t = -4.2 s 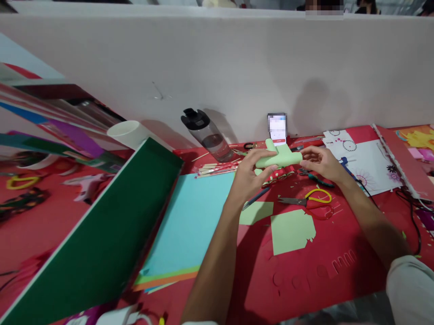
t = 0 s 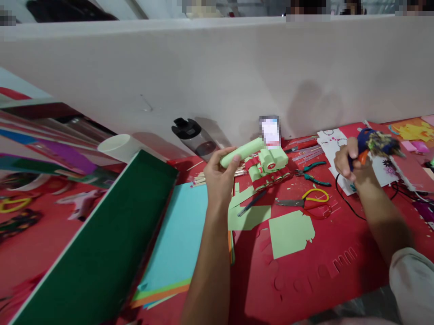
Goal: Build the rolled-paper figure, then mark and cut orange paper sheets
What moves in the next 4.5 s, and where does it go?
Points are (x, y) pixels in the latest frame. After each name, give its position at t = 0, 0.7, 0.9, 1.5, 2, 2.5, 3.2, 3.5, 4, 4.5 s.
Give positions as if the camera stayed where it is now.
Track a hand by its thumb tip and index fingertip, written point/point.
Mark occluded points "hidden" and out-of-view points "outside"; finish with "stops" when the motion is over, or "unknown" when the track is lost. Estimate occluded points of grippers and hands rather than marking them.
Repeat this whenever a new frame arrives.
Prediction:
light green rolled paper tube: (243, 152) (253, 155) (254, 156) (259, 157) (259, 158) (257, 157) (251, 156) (251, 157) (255, 145) (256, 149)
blue hot glue gun: (373, 144) (336, 128) (333, 130) (321, 138) (321, 135) (319, 133) (316, 138) (310, 143) (303, 142) (304, 146)
left hand: (241, 154)/(235, 150) (251, 157)/(247, 152) (253, 157)/(249, 152) (257, 158)/(254, 154) (256, 158)/(254, 153) (255, 157)/(252, 153) (248, 156)/(245, 153) (247, 156)/(244, 155) (252, 143)/(249, 142) (254, 140)/(251, 144)
right hand: (347, 156)/(339, 150) (319, 144)/(321, 146) (314, 149)/(320, 149) (309, 157)/(313, 154) (312, 155)/(312, 151) (319, 155)/(314, 150) (312, 145)/(312, 154) (304, 149)/(309, 156) (298, 146)/(305, 154) (298, 151)/(304, 154)

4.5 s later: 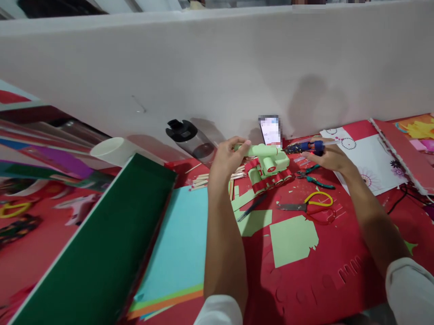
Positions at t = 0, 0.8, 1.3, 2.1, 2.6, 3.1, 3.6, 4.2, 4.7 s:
light green rolled paper tube: (256, 151) (256, 150) (257, 150) (257, 146) (255, 146) (247, 142) stops
left hand: (253, 141)/(251, 146) (253, 148)/(252, 147) (254, 147)/(252, 148) (252, 143)/(251, 144) (250, 142)/(249, 143) (242, 139)/(241, 139) stops

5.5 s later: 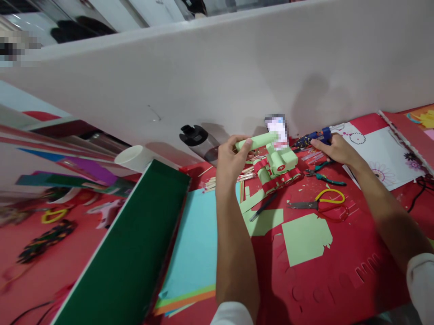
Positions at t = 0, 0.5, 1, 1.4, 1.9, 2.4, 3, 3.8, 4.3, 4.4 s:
light green rolled paper tube: (257, 142) (256, 141) (258, 142) (257, 142) (257, 141) (257, 142) (258, 141) (259, 141) (263, 143) (266, 144)
blue hot glue gun: (315, 137) (306, 141) (300, 144) (300, 146) (301, 144) (297, 143) (297, 143) (300, 142) (315, 137) (319, 135)
left hand: (251, 140)/(251, 140) (252, 139)/(251, 140) (252, 140)/(252, 139) (251, 139)/(251, 139) (252, 139)/(251, 139) (252, 140)/(251, 139) (252, 140)/(252, 139) (253, 141)/(253, 139) (260, 143)/(258, 140) (263, 144)/(262, 141)
right hand: (309, 142)/(312, 147) (301, 143)/(312, 155) (295, 148)/(308, 159) (295, 149)/(311, 159) (296, 146)/(308, 157) (293, 146)/(308, 157) (292, 146)/(307, 156) (295, 146)/(309, 157) (314, 138)/(310, 150) (320, 141)/(319, 151)

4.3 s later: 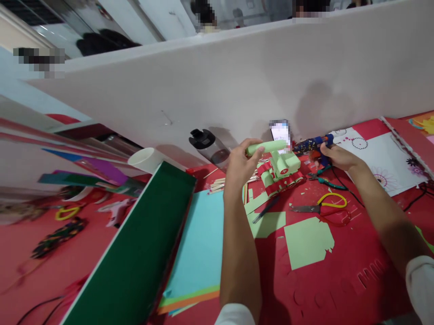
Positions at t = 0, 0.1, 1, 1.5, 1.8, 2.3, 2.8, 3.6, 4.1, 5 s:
light green rolled paper tube: (267, 147) (270, 148) (278, 153) stops
blue hot glue gun: (317, 143) (321, 140) (343, 133) (352, 145) (355, 148) hidden hidden (357, 155) stops
left hand: (265, 147)/(263, 144) (267, 148)/(267, 145) (276, 152)/(277, 148) (277, 154)/(278, 149) (277, 156)/(279, 150) (266, 149)/(268, 145) (262, 154)/(267, 152) (258, 154)/(271, 150) (253, 159)/(261, 147) (264, 171)/(262, 165)
right hand: (317, 143)/(313, 155) (322, 146)/(321, 155) (341, 146)/(348, 151) (353, 156)/(363, 158) (353, 159)/(362, 159) unknown

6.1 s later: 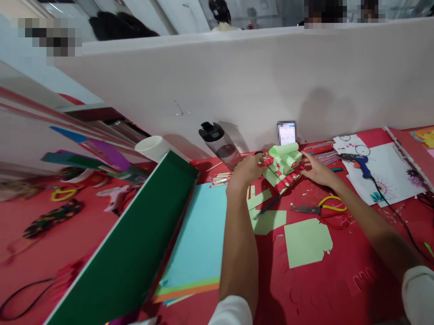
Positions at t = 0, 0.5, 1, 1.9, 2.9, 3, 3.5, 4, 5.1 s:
left hand: (266, 169)/(265, 166) (279, 177)/(276, 175) (275, 175)/(274, 175) (286, 190)/(281, 186) (290, 185)/(285, 184) (289, 184)/(286, 186) (284, 188)/(280, 181) (285, 189)/(283, 181) (270, 174)/(265, 169)
right hand: (299, 172)/(298, 152) (299, 173)/(300, 169) (295, 179)/(293, 180) (295, 179)/(294, 180) (307, 177)/(302, 179) (307, 177)/(302, 179) (303, 171)/(302, 170) (303, 171)/(299, 170) (305, 172)/(299, 173)

